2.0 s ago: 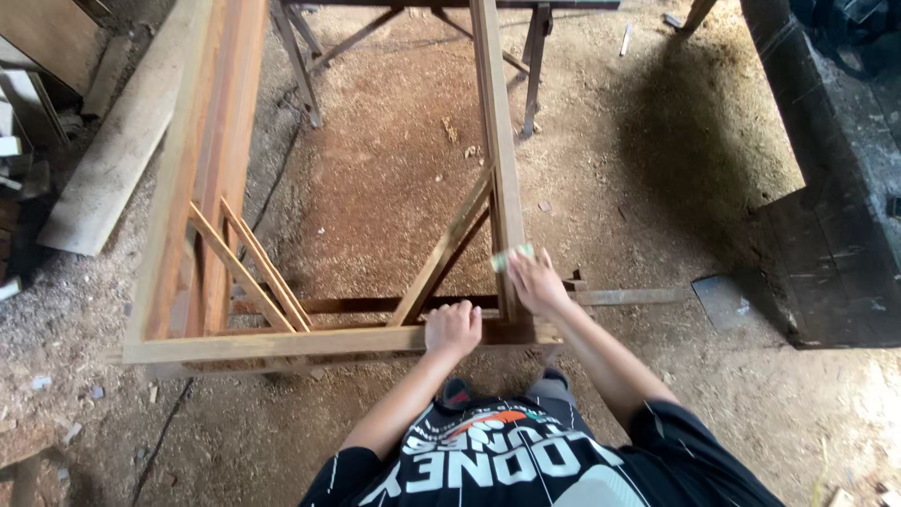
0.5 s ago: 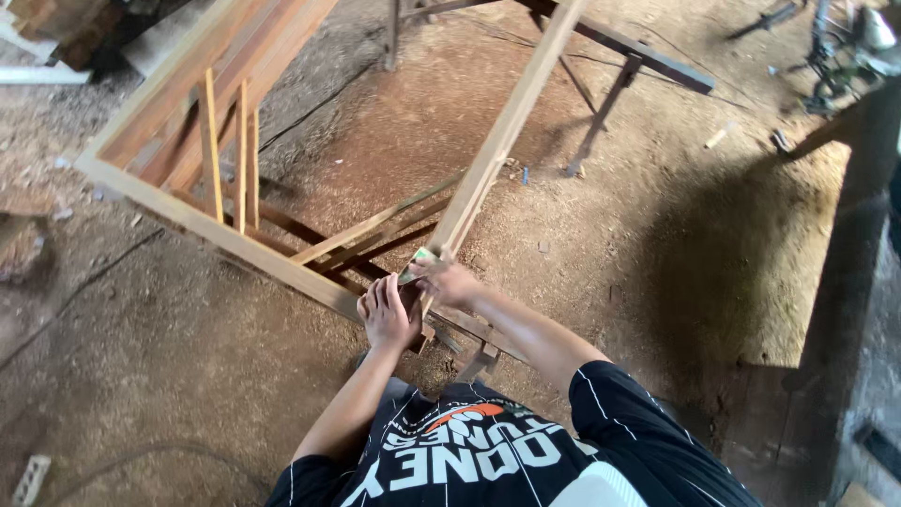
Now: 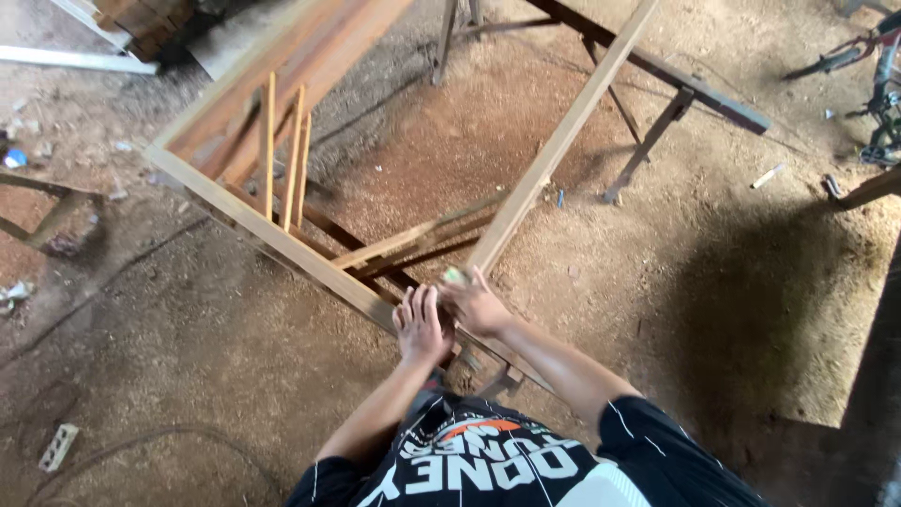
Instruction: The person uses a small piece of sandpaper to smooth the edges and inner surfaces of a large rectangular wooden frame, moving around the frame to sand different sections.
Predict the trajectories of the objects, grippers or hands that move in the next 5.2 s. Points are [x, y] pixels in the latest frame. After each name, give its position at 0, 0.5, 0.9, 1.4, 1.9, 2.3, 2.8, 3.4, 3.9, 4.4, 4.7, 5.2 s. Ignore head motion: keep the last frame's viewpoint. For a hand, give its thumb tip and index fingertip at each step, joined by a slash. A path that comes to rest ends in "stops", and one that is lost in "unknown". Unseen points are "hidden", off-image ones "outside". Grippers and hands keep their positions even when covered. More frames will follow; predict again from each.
small green sandpaper piece: [452, 277] [458, 257] [491, 223] [508, 216] [498, 218] [477, 267] [470, 273] [472, 273] [491, 234] [511, 208] [479, 245] [487, 240]
left hand: [452, 318]/[431, 288] [450, 317]/[436, 286] [450, 314]/[433, 282] [453, 287]/[438, 285] stops
right hand: [446, 288]/[441, 284] [465, 276]/[448, 258] [482, 237]/[482, 220] [508, 232]/[501, 224] [507, 233]/[493, 224] [494, 283]/[477, 278] [476, 294]/[464, 277] [482, 286]/[467, 272] [502, 248]/[488, 239] [514, 226]/[504, 220] [489, 259]/[478, 256] [497, 256]/[484, 252]

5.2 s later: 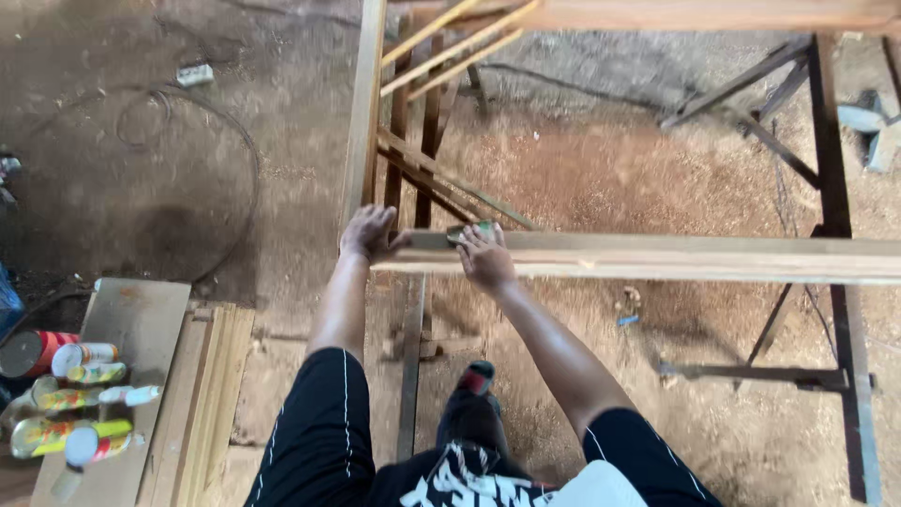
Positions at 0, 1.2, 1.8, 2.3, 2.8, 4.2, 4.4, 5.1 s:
small green sandpaper piece: [472, 232] [437, 227] [452, 237] [470, 237] [470, 245] [462, 239] [468, 238] [437, 238]
left hand: [407, 236]/[390, 220] [410, 233]/[393, 214] [411, 225]/[379, 215] [455, 236]/[400, 233] [452, 234]/[399, 230] [428, 232]/[399, 234] stops
right hand: [459, 249]/[461, 239] [437, 250]/[429, 238] [464, 256]/[451, 249] [481, 257]/[466, 252] [488, 256]/[473, 252] [470, 257]/[451, 245] [473, 256]/[460, 244] [446, 259]/[434, 243]

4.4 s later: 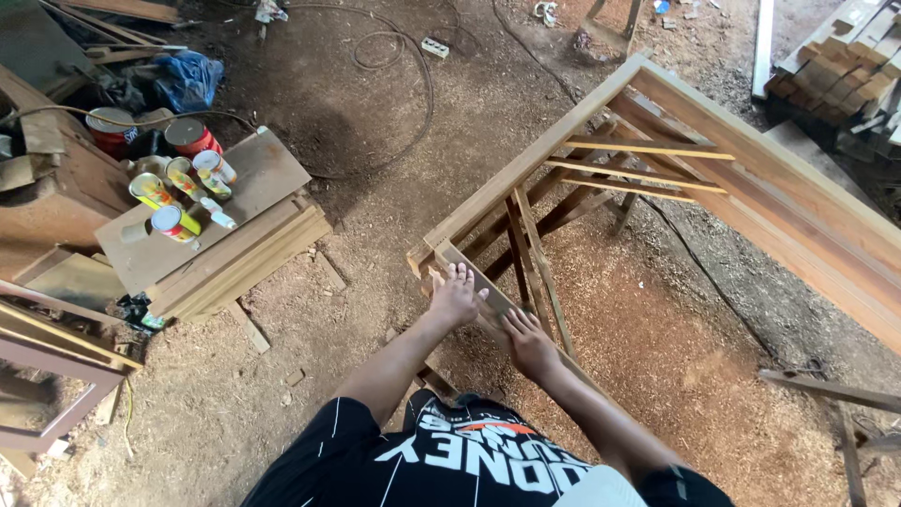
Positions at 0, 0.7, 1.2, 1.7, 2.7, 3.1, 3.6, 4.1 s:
small green sandpaper piece: [512, 317] [491, 297] [506, 312] [527, 340] [546, 345] [588, 392] [633, 433] [628, 426]
left hand: [487, 291]/[468, 269] [483, 287]/[467, 269] [483, 288]/[467, 268] [487, 292]/[468, 270] [525, 313]/[514, 281] [576, 335]/[573, 330] [589, 337]/[570, 335] [588, 337]/[570, 344]
right hand: [504, 332]/[503, 316] [483, 317]/[486, 299] [501, 329]/[499, 314] [522, 357]/[521, 346] [536, 361]/[529, 347] [583, 414]/[573, 397] [625, 453]/[617, 439] [621, 445]/[617, 422]

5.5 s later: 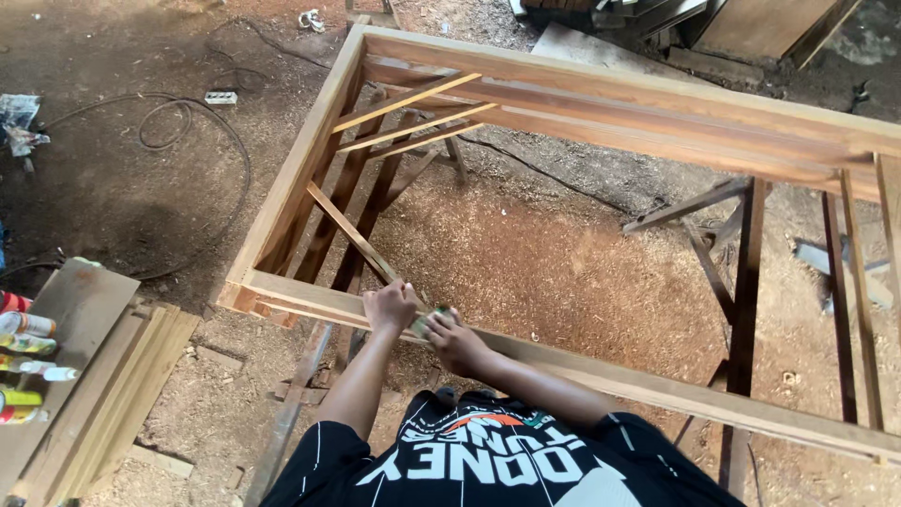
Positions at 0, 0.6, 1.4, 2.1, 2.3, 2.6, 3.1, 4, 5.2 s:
small green sandpaper piece: [434, 323] [437, 323] [555, 349] [662, 376] [609, 362] [703, 390] [692, 392] [709, 390] [735, 393]
left hand: [407, 287]/[405, 295] [409, 290]/[404, 299] [411, 288]/[406, 297] [558, 333]/[548, 329] [563, 336]/[551, 328] [566, 339]/[553, 334] [563, 339]/[546, 341] [560, 338]/[543, 333] [560, 339]/[545, 340]
right hand: [432, 347]/[428, 327] [433, 346]/[432, 329] [545, 372]/[545, 352] [648, 394]/[651, 375] [616, 380]/[616, 368] [693, 401]/[705, 391] [683, 404]/[686, 383] [710, 409]/[707, 393] [730, 405]/[732, 394]

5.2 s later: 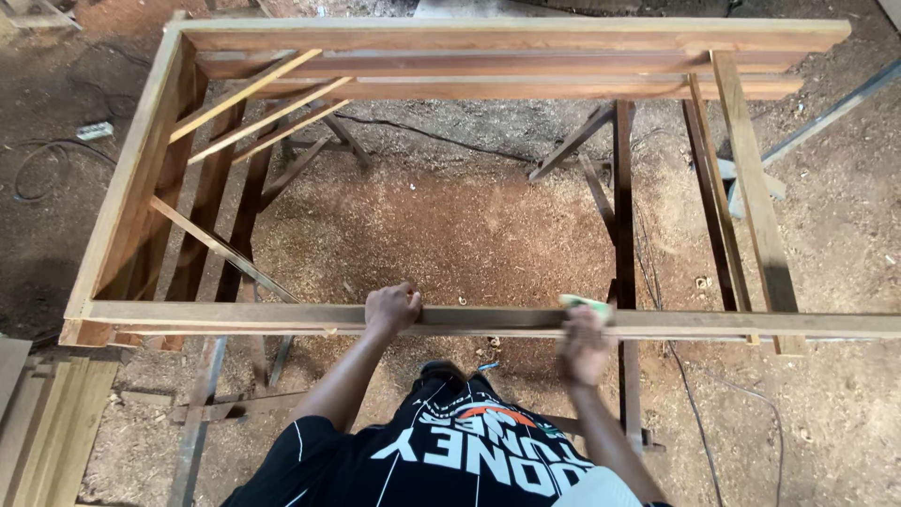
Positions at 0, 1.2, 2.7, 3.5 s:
small green sandpaper piece: [586, 307] [554, 302] [670, 315] [675, 306]
left hand: [418, 295]/[409, 300] [414, 294]/[405, 306] [530, 304]/[508, 303] [539, 314]/[508, 311]
right hand: [581, 320]/[585, 309] [532, 313]/[549, 300] [673, 323]/[666, 316] [660, 306]/[658, 299]

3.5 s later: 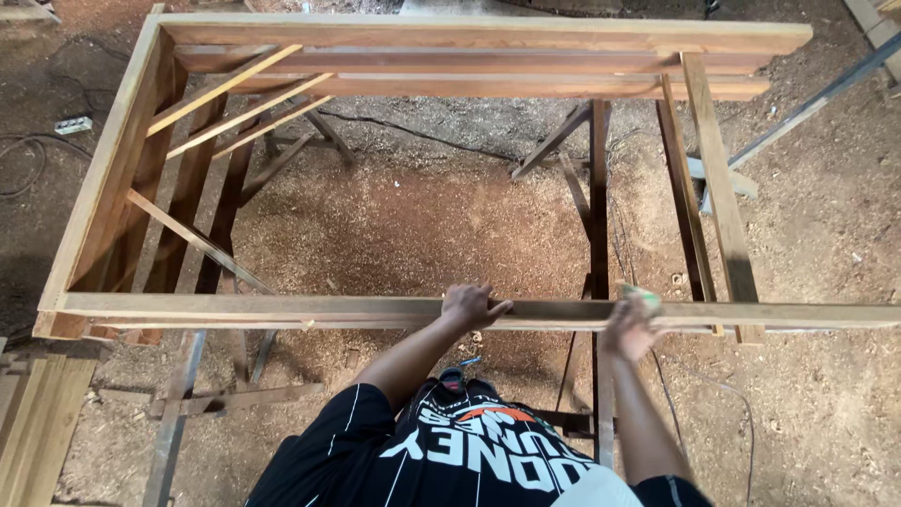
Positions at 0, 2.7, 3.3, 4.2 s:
small green sandpaper piece: [641, 299] [696, 321] [674, 296] [701, 304]
left hand: [512, 307]/[483, 305] [570, 289]/[554, 294] stops
right hand: [627, 298]/[625, 292] [701, 332]/[686, 320] [694, 309]/[681, 309] [694, 308]/[677, 304]

